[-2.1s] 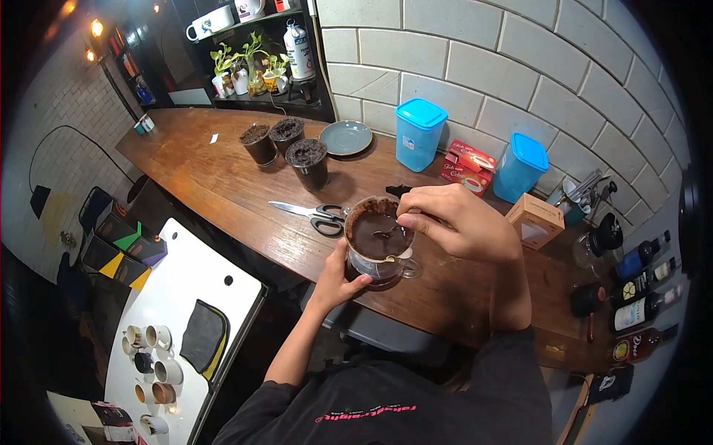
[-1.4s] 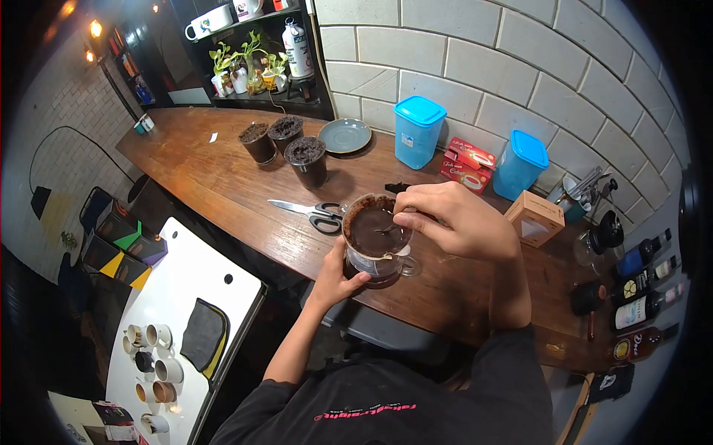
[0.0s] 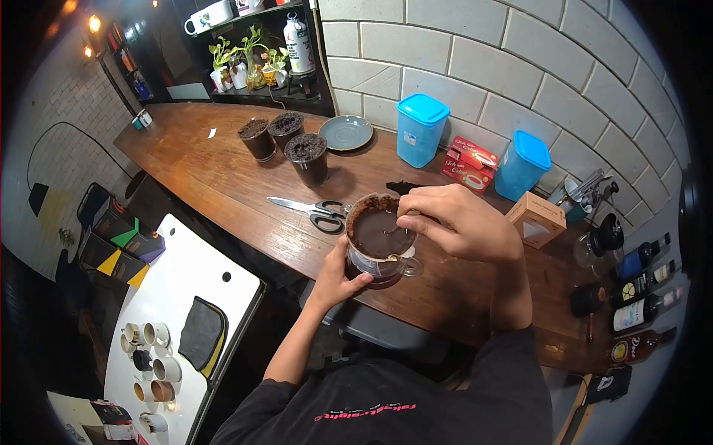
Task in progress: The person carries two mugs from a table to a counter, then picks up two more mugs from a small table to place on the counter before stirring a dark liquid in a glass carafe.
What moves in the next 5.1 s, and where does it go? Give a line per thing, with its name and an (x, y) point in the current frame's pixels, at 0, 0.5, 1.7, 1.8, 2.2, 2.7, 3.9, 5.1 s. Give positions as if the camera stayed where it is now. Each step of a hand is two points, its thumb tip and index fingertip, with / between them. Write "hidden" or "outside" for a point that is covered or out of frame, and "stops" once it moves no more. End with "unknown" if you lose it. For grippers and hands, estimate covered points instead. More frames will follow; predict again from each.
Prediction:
glass carafe with coffee dripper: (379, 243) (380, 243) (376, 244) (374, 243) (379, 249) (395, 260) (401, 264) (400, 264)
thin metal spoon: (396, 228) (396, 226) (403, 229) (406, 228) (414, 238) (430, 248) (437, 259) (439, 252)
left hand: (378, 276)/(355, 229) (378, 277)/(356, 228) (385, 283)/(351, 222) (384, 284)/(351, 222) (390, 287)/(365, 234) (404, 299)/(373, 242) (396, 296)/(368, 240) (396, 296)/(369, 240)
right hand: (405, 225)/(409, 219) (406, 221)/(410, 215) (415, 229)/(410, 218) (418, 229)/(413, 218) (425, 233)/(417, 223) (441, 242)/(430, 232) (448, 255)/(436, 242) (448, 246)/(432, 234)

